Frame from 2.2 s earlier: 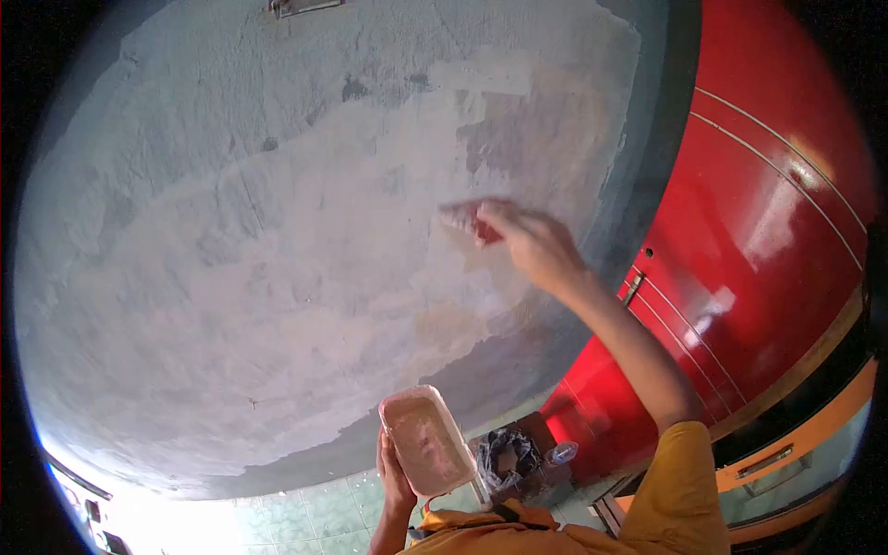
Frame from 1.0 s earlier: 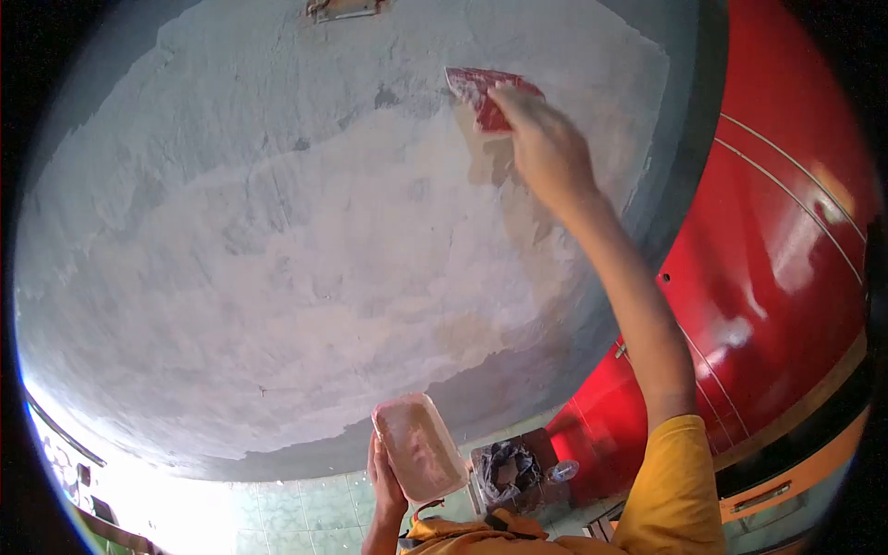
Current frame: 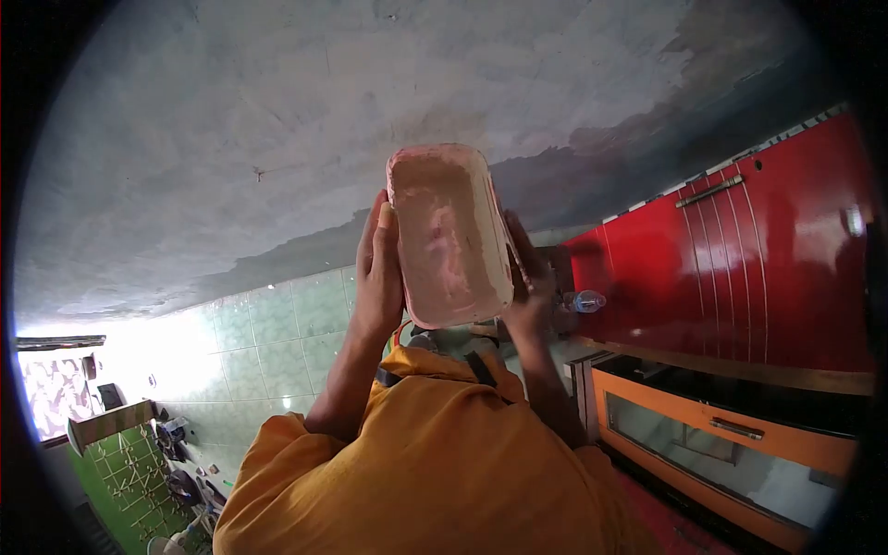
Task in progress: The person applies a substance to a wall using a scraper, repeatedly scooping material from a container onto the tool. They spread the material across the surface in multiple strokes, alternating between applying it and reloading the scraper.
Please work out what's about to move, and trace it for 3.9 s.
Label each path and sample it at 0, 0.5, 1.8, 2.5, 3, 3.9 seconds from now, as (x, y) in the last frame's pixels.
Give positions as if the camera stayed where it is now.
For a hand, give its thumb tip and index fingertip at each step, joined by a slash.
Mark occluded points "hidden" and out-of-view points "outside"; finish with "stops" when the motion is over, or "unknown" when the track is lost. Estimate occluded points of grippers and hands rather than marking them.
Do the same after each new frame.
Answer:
red plastic scraper: (512, 254) (555, 202) (476, 320) hidden hidden hidden
pink rectangular plastic container: (447, 236) (431, 238) (411, 270) (499, 285) (509, 289) (493, 293)
left hand: (377, 214)/(392, 192) (391, 201)/(384, 167) (408, 233)/(404, 226) (465, 249)/(476, 240) (476, 262)/(474, 248) (461, 265)/(462, 251)
right hand: (511, 248)/(512, 220) (569, 203)/(586, 191) (490, 302)/(480, 290) unknown

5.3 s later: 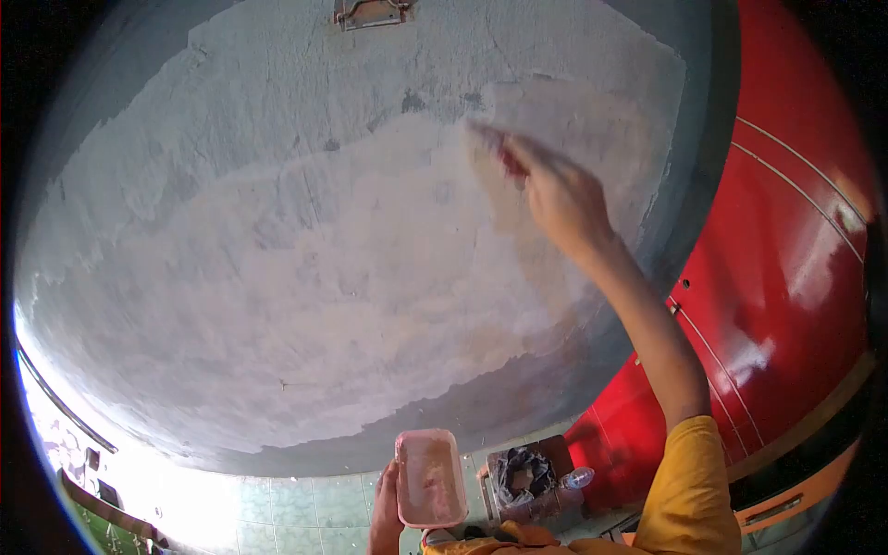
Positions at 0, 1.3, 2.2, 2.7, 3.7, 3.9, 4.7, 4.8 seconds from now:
red plastic scraper: (499, 146) (450, 331) (444, 455) (412, 458) (399, 492) (384, 452) (359, 456) (370, 459)
pink rectangular plastic container: (430, 479) (364, 461) (355, 472) (360, 474) (365, 461) (370, 459) (376, 463) (376, 467)
left hand: (393, 463)/(411, 455) (327, 444)/(353, 433) (329, 456)/(339, 433) (358, 463)/(350, 427) (348, 441)/(355, 419) (336, 445)/(351, 418) (341, 455)/(357, 429) (342, 458)/(357, 432)
right hand: (523, 188)/(508, 161) (467, 351)/(464, 332) (452, 452)/(462, 442) (412, 452)/(418, 427) (398, 482)/(409, 462) (383, 456)/(396, 441) (363, 461)/(369, 441) (373, 460)/(381, 448)

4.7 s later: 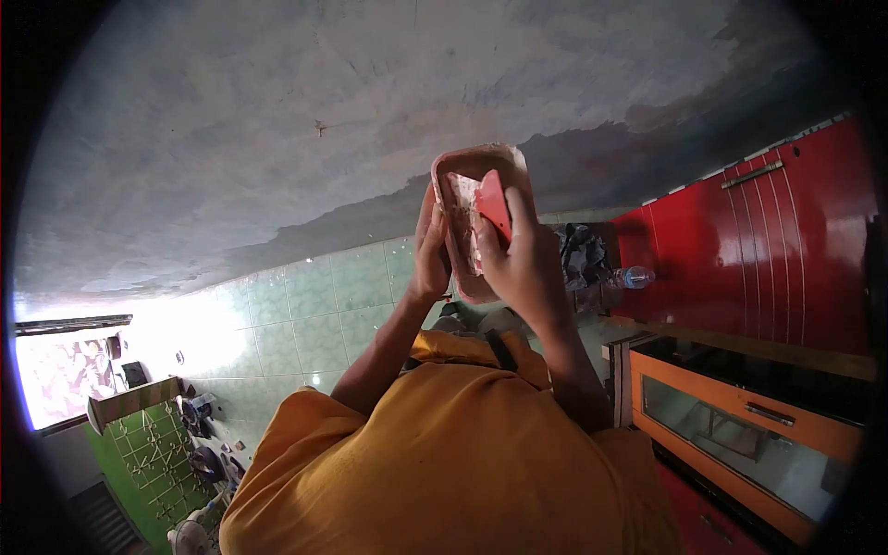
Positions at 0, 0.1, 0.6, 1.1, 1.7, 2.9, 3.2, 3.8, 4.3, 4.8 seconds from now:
red plastic scraper: (477, 211) (487, 216) (573, 228) hidden hidden outside hidden hidden hidden hidden
pink rectangular plastic container: (481, 222) (482, 228) (496, 224) (512, 227) (507, 228) (501, 241) (499, 241) (483, 240) (408, 254) (378, 267)
left hand: (437, 211)/(447, 174) (438, 216)/(447, 178) (442, 205)/(472, 178) (453, 215)/(478, 185) (452, 218)/(466, 189) (444, 234)/(466, 205) (442, 234)/(461, 207) (428, 235)/(449, 206) (350, 252)/(374, 222) (324, 261)/(351, 234)
right hand: (484, 219)/(496, 187) (495, 216)/(505, 199) (592, 225)/(588, 211) unknown

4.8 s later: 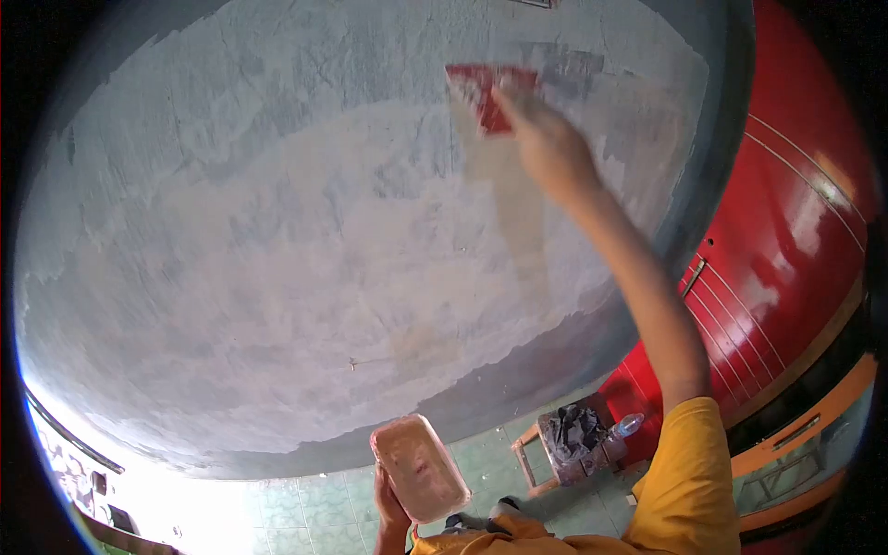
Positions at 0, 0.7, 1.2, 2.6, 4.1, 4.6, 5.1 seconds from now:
red plastic scraper: (486, 94) (479, 211) (531, 380) (593, 362) (460, 482) (456, 489) (581, 190)
pink rectangular plastic container: (420, 469) (414, 463) (458, 425) (537, 431) (424, 449) (420, 442) (434, 439)
left hand: (377, 467)/(395, 447) (370, 452)/(390, 435) (412, 412)/(426, 391) (510, 415)/(496, 394) (451, 416)/(438, 421) (424, 405)/(429, 413) (406, 410)/(426, 408)
right hand: (527, 133)/(508, 96) (506, 229)/(497, 206) (546, 376)/(540, 370) (601, 365)/(602, 355) (461, 476)/(462, 464) (463, 479)/(453, 469) (591, 215)/(589, 199)

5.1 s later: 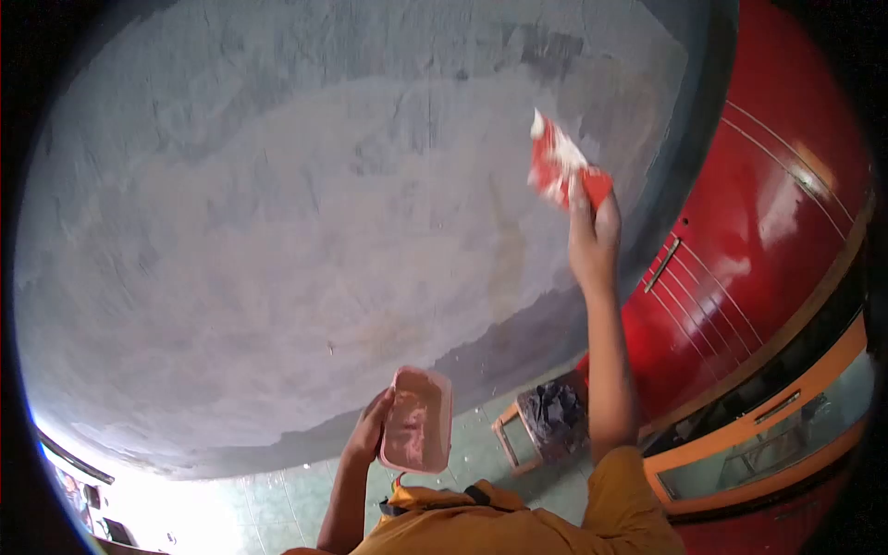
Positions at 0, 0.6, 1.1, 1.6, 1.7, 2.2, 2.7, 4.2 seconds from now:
red plastic scraper: (562, 165) (468, 122) (456, 148) (482, 143) (485, 67) (430, 93) (421, 143) (402, 113)
pink rectangular plastic container: (418, 420) (423, 416) (427, 415) (427, 418) (430, 417) (431, 422) (393, 429) (341, 428)
left hand: (388, 392)/(407, 390) (386, 398)/(401, 388) (389, 396)/(405, 389) (392, 395)/(408, 389) (394, 395)/(411, 389) (392, 401)/(408, 395) (357, 403)/(373, 396) (308, 405)/(336, 396)
right hand: (572, 189)/(569, 174) (501, 148)/(478, 118) (484, 163)/(465, 139) (506, 148)/(485, 125) (511, 94)/(490, 72) (462, 110)/(447, 94) (452, 155)/(431, 132) (418, 139)/(404, 108)

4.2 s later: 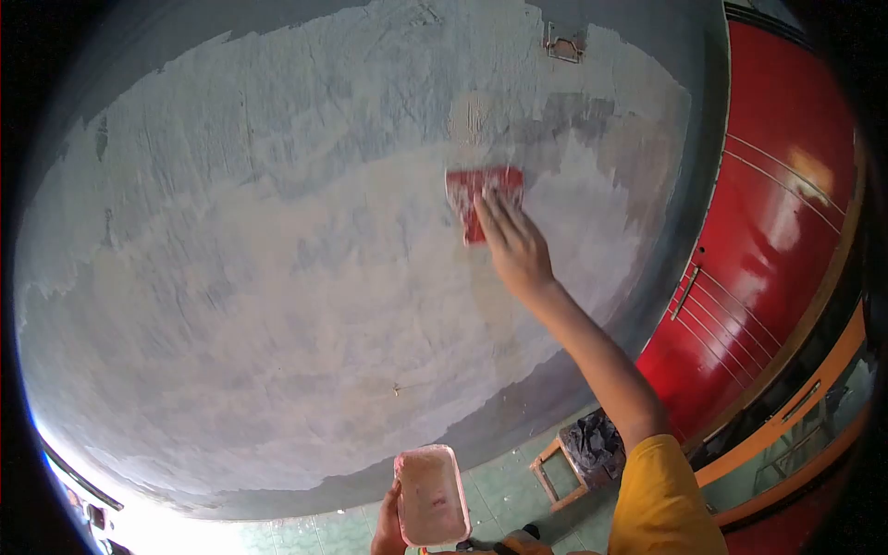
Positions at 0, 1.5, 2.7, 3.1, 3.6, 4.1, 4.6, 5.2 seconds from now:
red plastic scraper: (480, 198) (496, 207) (501, 275) (567, 398) (620, 406) (618, 428) (616, 430) (637, 249)
pink rectangular plastic container: (431, 495) (447, 490) (440, 482) (511, 432) (587, 425) (604, 428) (584, 440) (543, 434)
left hand: (398, 480)/(419, 466) (411, 477)/(432, 465) (403, 467)/(426, 454) (466, 423)/(480, 403) (563, 436)/(555, 409) (583, 437)/(576, 416) (565, 436)/(557, 423) (511, 432)/(513, 412)
right hand: (496, 225)/(484, 194) (522, 227)/(501, 203) (527, 290)/(519, 277) (584, 387)/(576, 383) (625, 416)/(624, 392) (620, 432)/(618, 411) (624, 418)/(619, 416) (645, 260)/(642, 251)

